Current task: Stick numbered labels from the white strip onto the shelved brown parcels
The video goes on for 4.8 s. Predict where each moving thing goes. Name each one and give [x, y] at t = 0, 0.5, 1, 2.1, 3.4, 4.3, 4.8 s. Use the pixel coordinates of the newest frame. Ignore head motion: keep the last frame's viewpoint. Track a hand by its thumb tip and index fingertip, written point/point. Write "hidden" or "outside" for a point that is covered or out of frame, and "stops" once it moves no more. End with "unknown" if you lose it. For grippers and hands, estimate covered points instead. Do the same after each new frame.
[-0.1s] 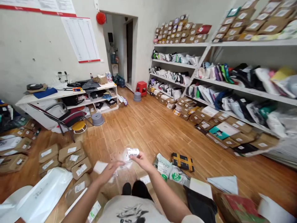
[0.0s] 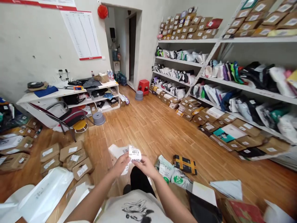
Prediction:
long white strip of numbered labels: [130, 156] [138, 119] [139, 100] [117, 95] [33, 98] outside outside
white label 4011: hidden hidden [137, 86] [114, 90] [31, 97] outside hidden
white label 4012: hidden hidden [138, 91] [117, 95] hidden hidden outside
white label 4013: hidden [137, 108] [138, 98] [118, 97] hidden hidden outside
white label 4014: hidden [138, 112] [139, 101] hidden hidden hidden outside
white label 4015: hidden [138, 118] [139, 103] hidden hidden hidden outside
white label 4016: hidden [138, 122] [140, 105] hidden hidden hidden outside
white label 4017: [135, 153] [139, 126] [141, 106] hidden hidden hidden hidden
left hand: [130, 159]/[134, 158] [138, 110]/[138, 112] [137, 89]/[136, 88] [115, 93]/[116, 95] [34, 98]/[36, 97] unknown
right hand: [133, 163]/[131, 161] [137, 131]/[135, 132] [139, 111]/[137, 111] [114, 94]/[114, 95] unknown

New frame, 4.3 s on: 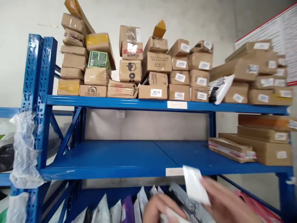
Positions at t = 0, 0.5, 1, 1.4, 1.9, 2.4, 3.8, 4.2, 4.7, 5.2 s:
long white strip of numbered labels: hidden [125, 175] [153, 180] [141, 149] [124, 141] [130, 138] [129, 127] [129, 127] [129, 128] [127, 129]
white label 4011: [196, 185] [123, 93] stops
white label 4012: hidden [123, 149] [139, 131] [128, 81] [135, 73] stops
white label 4013: hidden [124, 160] [142, 142] [131, 106] [127, 101] [128, 101] [134, 53] stops
white label 4014: hidden [126, 172] [151, 155] [135, 114] [126, 109] [129, 109] [130, 97] [127, 92] [131, 90] [130, 94]
white label 4015: hidden [126, 182] [152, 166] [137, 125] [126, 118] [129, 118] [130, 106] [129, 102] [132, 99] [130, 104]
white label 4016: hidden [127, 193] [155, 178] [139, 136] [126, 128] [130, 128] [130, 115] [129, 111] [131, 107] [129, 112]
white label 4017: hidden hidden [159, 189] [142, 148] [126, 138] [131, 138] [130, 124] [130, 121] [131, 117] [128, 121]
white label 4018: hidden hidden [162, 200] [146, 161] [125, 147] [132, 147] [129, 132] [130, 129] [130, 127] [128, 131]
white label 4019: hidden hidden hidden [150, 172] [125, 154] [132, 156] [129, 139] [129, 136] [129, 136] [127, 139]
right hand: [198, 180]/[195, 181] [118, 99]/[120, 98] [145, 131]/[143, 131] [131, 84]/[129, 85] [132, 73]/[136, 67] [127, 100]/[129, 98] [135, 55]/[136, 47] [125, 93]/[127, 89] [131, 93]/[134, 90] [133, 96]/[134, 94]

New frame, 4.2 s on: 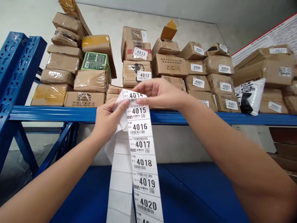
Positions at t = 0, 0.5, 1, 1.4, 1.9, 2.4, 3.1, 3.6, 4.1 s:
long white strip of numbered labels: [141, 158] [141, 160] [137, 161] [129, 158] [125, 148] [126, 148] [122, 183] outside [121, 220]
white label 4014: [135, 97] [141, 93] [139, 100] [134, 100] [134, 26] [133, 36] stops
white label 4015: [138, 112] [143, 107] [139, 115] [134, 114] [136, 122] [136, 125] [125, 130] [137, 141] [121, 136]
white label 4016: [140, 128] [141, 121] [139, 129] [133, 128] [136, 135] [136, 139] [125, 146] [138, 156] [120, 150]
white label 4017: [142, 146] [142, 138] [138, 145] [132, 144] [128, 144] [127, 147] [124, 168] [143, 185] [121, 174]
white label 4018: [143, 164] [142, 156] [139, 165] [130, 162] [124, 156] [124, 161] [122, 192] [145, 220] [121, 199]
white label 4019: [145, 183] [142, 178] [138, 186] [127, 181] [120, 168] [121, 186] [122, 222] outside outside
left hand: [130, 102]/[129, 106] [142, 101]/[138, 103] [139, 106]/[139, 108] [135, 106]/[130, 107] [133, 116]/[115, 121] [132, 121]/[117, 126] [122, 119]/[109, 126] [138, 145]/[129, 125] [120, 135]/[118, 142]
right hand: [133, 97]/[135, 92] [142, 97]/[145, 94] [145, 102]/[145, 100] [135, 100]/[141, 99] [140, 26]/[142, 24] [135, 36]/[135, 27] [126, 126]/[123, 122] [140, 135]/[140, 130] [125, 135]/[128, 131]

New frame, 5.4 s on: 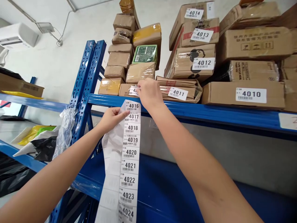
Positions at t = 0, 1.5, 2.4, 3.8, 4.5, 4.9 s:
long white strip of numbered labels: [129, 162] [121, 153] [127, 143] [144, 135] [135, 169] [139, 196]
long narrow brown parcel with yellow taped ends: [129, 7] [129, 7] [129, 7] [137, 11] [186, 95] [184, 114]
white label 4016: [133, 107] [136, 74] [140, 73] stops
white label 4017: [133, 117] [133, 95] [142, 56] hidden [143, 55] [143, 55]
white label 4018: [132, 129] [130, 107] [130, 92] hidden [148, 99] [153, 110]
white label 4019: [131, 141] [128, 120] [130, 105] hidden hidden hidden
left hand: [130, 113]/[128, 118] [128, 97]/[128, 103] [130, 100]/[128, 101] [137, 47]/[136, 46] [142, 100]/[144, 87] [174, 134]/[158, 102]
right hand: [141, 88]/[137, 87] [129, 78]/[133, 72] [145, 55]/[144, 52] [133, 46]/[154, 18] [207, 95]/[181, 95] [189, 126]/[181, 96]

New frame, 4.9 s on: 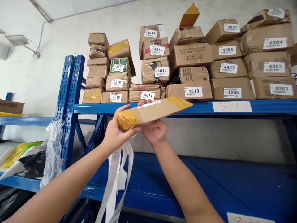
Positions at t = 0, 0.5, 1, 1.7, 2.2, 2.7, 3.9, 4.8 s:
long white strip of numbered labels: [117, 177] [116, 177] [116, 182] [155, 181] [129, 140] [96, 126] [99, 156] [80, 159]
long narrow brown parcel with yellow taped ends: [153, 112] [154, 120] [162, 179] [158, 172] stops
white label 4018: [123, 114] [126, 124] [130, 133] [145, 128] [112, 88] [111, 56] stops
white label 4019: hidden hidden [126, 141] [145, 138] [119, 95] [101, 106] [103, 110] [81, 107]
left hand: [140, 129]/[129, 107] [136, 141]/[133, 123] [132, 130]/[127, 128] [146, 132]/[141, 130] [117, 95]/[117, 96] [104, 102]/[102, 103] [101, 114]/[96, 112] [83, 111]/[83, 113]
right hand: [149, 122]/[143, 100] [149, 125]/[146, 114] [159, 169]/[154, 161] [148, 126]/[147, 123] [112, 82]/[110, 83] [104, 53]/[108, 49] [102, 101]/[106, 107] [83, 103]/[85, 104]

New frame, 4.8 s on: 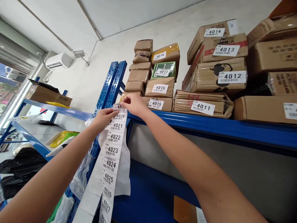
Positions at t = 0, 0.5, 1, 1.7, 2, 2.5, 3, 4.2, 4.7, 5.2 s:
long white strip of numbered labels: [110, 162] [110, 155] [112, 150] [116, 160] [115, 161] [114, 162] [115, 160] [109, 161] [109, 151] [105, 152]
white label 4019: [120, 107] [123, 105] [125, 105] [130, 106] [130, 108] [134, 109] [138, 110] [129, 99] [131, 102] [132, 100]
left hand: [121, 111]/[120, 113] [124, 113]/[123, 112] [130, 108]/[128, 109] [131, 107]/[129, 109] [134, 110]/[131, 112] [135, 111]/[132, 116] [140, 118]/[136, 118] [131, 118]/[124, 124] [134, 111]/[135, 111] [133, 109]/[131, 111]
right hand: [122, 103]/[124, 105] [123, 101]/[126, 103] [128, 106]/[130, 99] [133, 108]/[133, 103] [134, 108]/[136, 107] [137, 107]/[140, 108] [136, 105]/[139, 107] [130, 96]/[126, 97] [133, 98]/[131, 100] [137, 106]/[135, 103]

